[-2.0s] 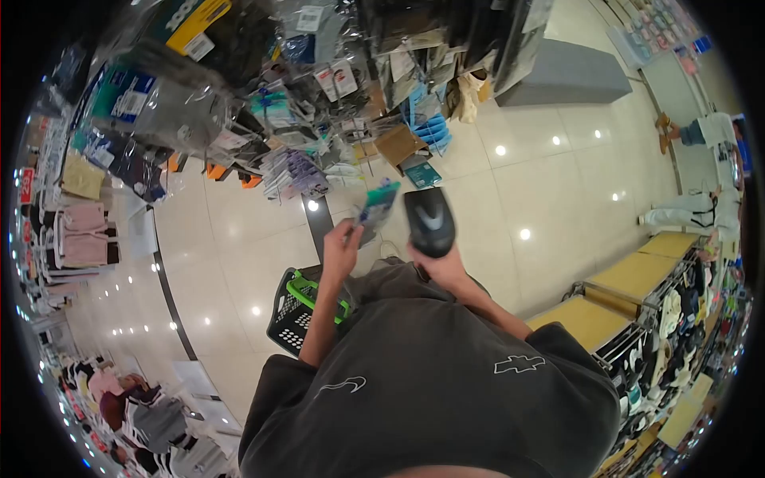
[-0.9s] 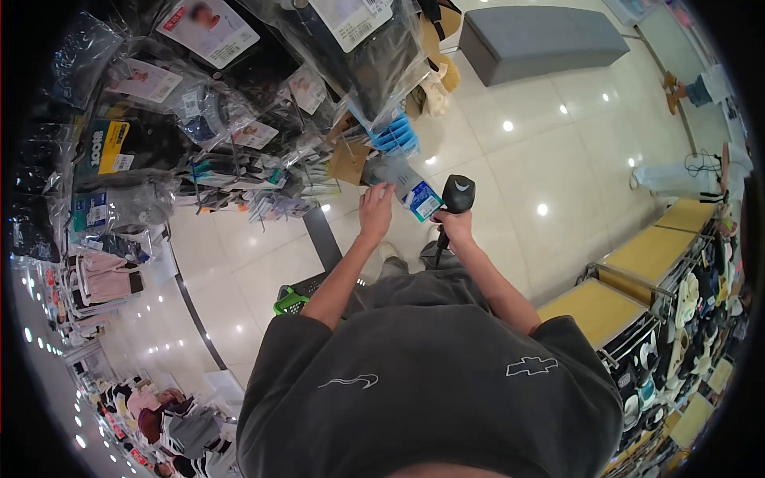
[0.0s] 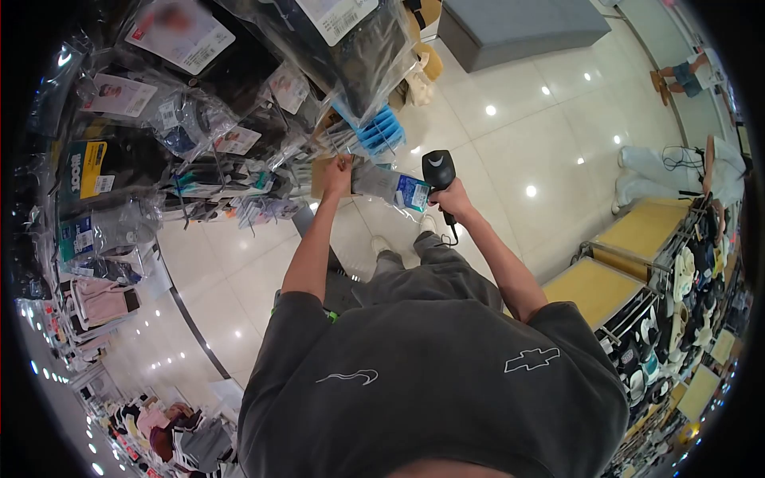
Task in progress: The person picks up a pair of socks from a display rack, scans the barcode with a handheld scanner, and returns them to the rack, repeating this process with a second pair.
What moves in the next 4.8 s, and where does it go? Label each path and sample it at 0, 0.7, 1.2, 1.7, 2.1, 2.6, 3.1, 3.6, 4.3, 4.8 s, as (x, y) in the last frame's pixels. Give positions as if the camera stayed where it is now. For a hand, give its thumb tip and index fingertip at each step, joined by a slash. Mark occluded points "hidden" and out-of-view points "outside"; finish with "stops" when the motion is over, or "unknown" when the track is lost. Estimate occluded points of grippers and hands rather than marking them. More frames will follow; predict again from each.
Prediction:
black handheld barcode scanner: (439, 171) (431, 149) (424, 145) (405, 146) (392, 160) (409, 172) (402, 208) (373, 221) (333, 239) (316, 253)
packaged gray socks with blue-teal label: (392, 186) (399, 181) (392, 178) (378, 174) (368, 179) stops
packaged gray socks with blue-teal label: hidden hidden hidden hidden hidden hidden hidden hidden (184, 259) (184, 293)
brown cardboard piece: (326, 176) (346, 178) (340, 177) (351, 161) (346, 156) stops
left hand: (349, 163)/(348, 157) (359, 171)/(362, 149) (347, 165)/(349, 155) (358, 167)/(359, 154) (350, 163)/(347, 154) (345, 167)/(340, 161) (292, 234)/(292, 230) (168, 219)/(159, 222) (169, 260)/(170, 257) (181, 301)/(179, 291)
right hand: (432, 196)/(433, 189) (437, 174)/(436, 164) (429, 173)/(428, 163) (398, 166)/(402, 160) (386, 181)/(394, 172) (399, 190)/(403, 185) (397, 229)/(399, 228) (367, 244)/(369, 243) (330, 260)/(334, 259) (316, 274)/(321, 271)

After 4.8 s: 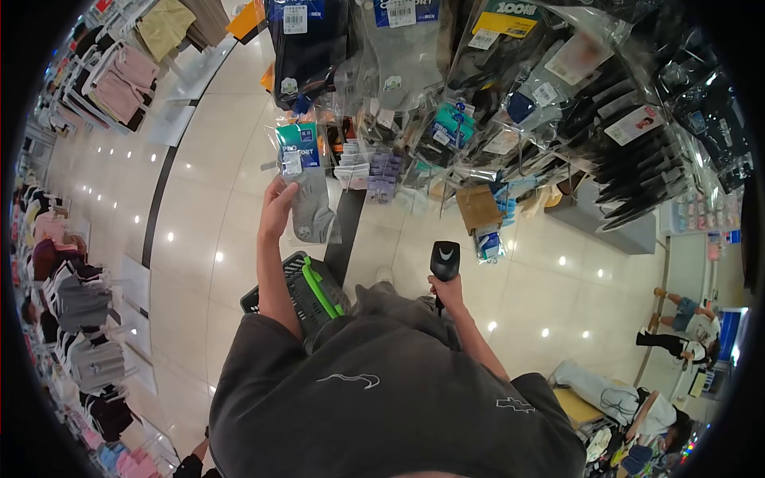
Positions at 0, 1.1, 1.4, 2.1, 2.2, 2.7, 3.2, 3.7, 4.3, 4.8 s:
black handheld barcode scanner: (445, 262) (428, 252) (492, 268) (546, 298) (550, 295) (542, 286) (535, 270) (527, 254) (532, 268) (516, 299)
packaged gray socks with blue-teal label: (306, 179) (399, 217) (436, 248) (499, 274) (506, 270) (505, 255) (498, 248) (495, 240) stops
left hand: (295, 182)/(299, 170) (398, 230)/(394, 232) (426, 256)/(430, 249) (494, 280)/(501, 280) (500, 273)/(509, 271) (488, 239)/(491, 215) (489, 230)/(492, 203) (485, 225)/(490, 213) stops
right hand: (430, 277)/(434, 278) (416, 281)/(421, 271) (475, 272)/(471, 272) (528, 300)/(530, 299) (531, 297)/(534, 296) (526, 286)/(527, 285) (520, 269)/(523, 269) (516, 255)/(520, 256) (519, 270)/(521, 271) (502, 303)/(504, 304)

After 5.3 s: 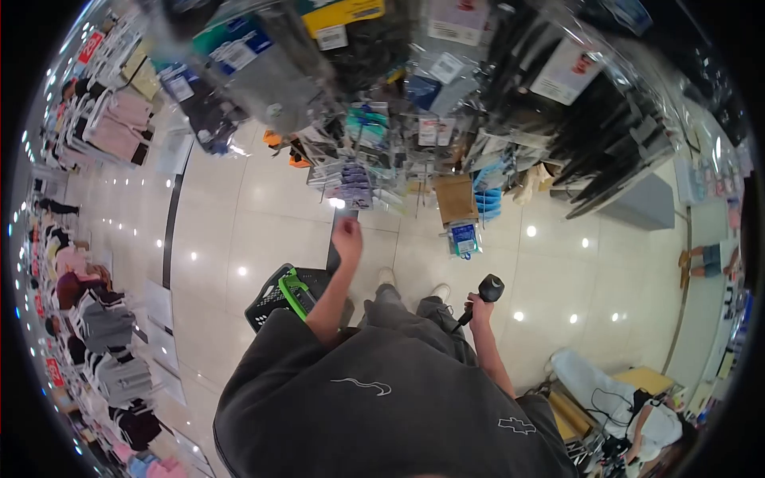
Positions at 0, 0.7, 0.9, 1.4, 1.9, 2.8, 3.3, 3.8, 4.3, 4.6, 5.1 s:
black handheld barcode scanner: (489, 290) (475, 291) (470, 288) (449, 274) (444, 273) (384, 267) (403, 258) (497, 305) (523, 296) (520, 284) (531, 268)
packaged gray socks with blue-teal label: hidden hidden (275, 141) (253, 175) (254, 198) (277, 227) (363, 235) (455, 278) (495, 261) (493, 253) (501, 255)
brown cardboard piece: (455, 200) (455, 200) (455, 200) (455, 200) (455, 200) (455, 200) (455, 200) (455, 200) (450, 197) (439, 194) (433, 208)
left hand: (354, 221)/(353, 220) (286, 121)/(286, 118) (269, 138)/(266, 132) (242, 159)/(239, 168) (248, 203)/(251, 200) (272, 235)/(271, 233) (349, 254)/(343, 251) (436, 277)/(446, 276) (466, 227)/(464, 199) (463, 220)/(464, 198) (471, 226)/(461, 215)
right hand: (471, 295)/(473, 296) (453, 296)/(458, 296) (448, 294)/(453, 295) (428, 284)/(433, 286) (424, 285)/(428, 287) (373, 286)/(381, 282) (380, 273)/(386, 276) (470, 301)/(479, 301) (504, 289)/(509, 293) (500, 280)/(505, 283) (517, 283)/(525, 277)

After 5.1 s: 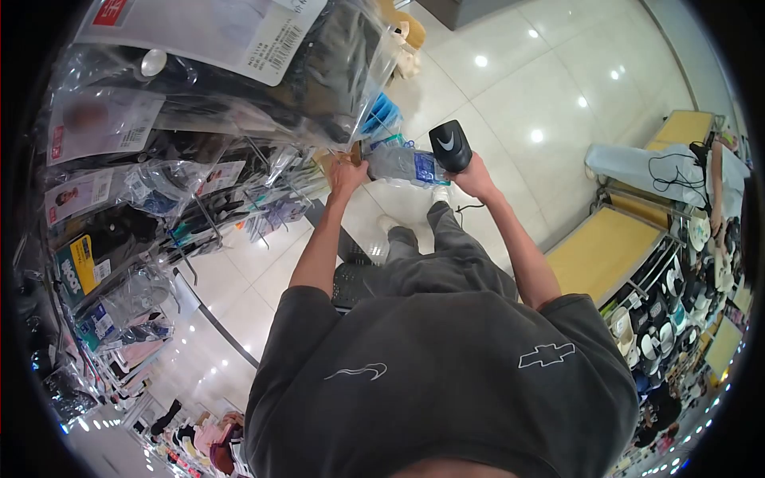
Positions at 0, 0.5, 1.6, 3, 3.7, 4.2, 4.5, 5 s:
black handheld barcode scanner: (449, 147) (442, 137) (450, 131) (407, 161) (406, 165) (403, 168) (406, 175) (370, 148)
packaged gray socks with blue-teal label: (406, 165) (399, 164) (382, 171) (367, 191) (364, 188) (377, 173) (373, 161) (345, 184)
brown cardboard piece: (338, 164) (338, 172) (348, 183) (381, 142) (383, 142) (400, 126) (403, 137) (369, 183)
left hand: (364, 159)/(351, 156) (354, 162)/(353, 148) (350, 168)/(348, 163) (376, 201)/(353, 175) (372, 211)/(355, 199) (386, 191)/(368, 162) (378, 177)/(363, 151) (345, 197)/(336, 174)
right hand: (448, 175)/(451, 161) (445, 168)/(443, 149) (433, 147)/(435, 147) (397, 179)/(397, 170) (394, 183)/(396, 176) (391, 189)/(392, 189) (394, 193)/(396, 192) (367, 178)/(357, 164)

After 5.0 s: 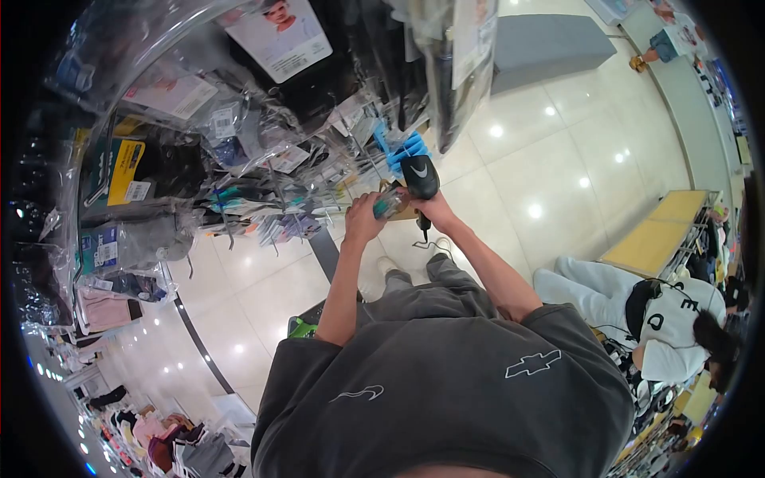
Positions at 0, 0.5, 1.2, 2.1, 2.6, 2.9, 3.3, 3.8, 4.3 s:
black handheld barcode scanner: (420, 178) (378, 186) (381, 158) (385, 150) (414, 183) (405, 254) (386, 261) (345, 305) (287, 333)
packaged gray socks with blue-teal label: (387, 204) (364, 204) (371, 197) (367, 183) (373, 184) stops
brown cardboard piece: (403, 212) (411, 175) (413, 148) (407, 149) stops
black shopping basket with green handle: (307, 323) (307, 323) (307, 323) (307, 323) (307, 323) (307, 323) (307, 323) (325, 364) (322, 371)
left hand: (382, 218)/(380, 194) (366, 214)/(353, 199) (368, 218)/(346, 206) (359, 207)/(339, 192) (332, 269)/(327, 261) (314, 345)/(311, 340) (373, 377)/(362, 376) (327, 363)/(315, 373) (289, 363)/(295, 365)
right hand: (411, 203)/(404, 189) (378, 202)/(381, 189) (378, 177)/(386, 160) (375, 172)/(377, 168) (400, 201)/(402, 200) (399, 271)/(408, 268) (388, 279)/(399, 275) (357, 320)/(353, 307) (300, 345)/(293, 333)

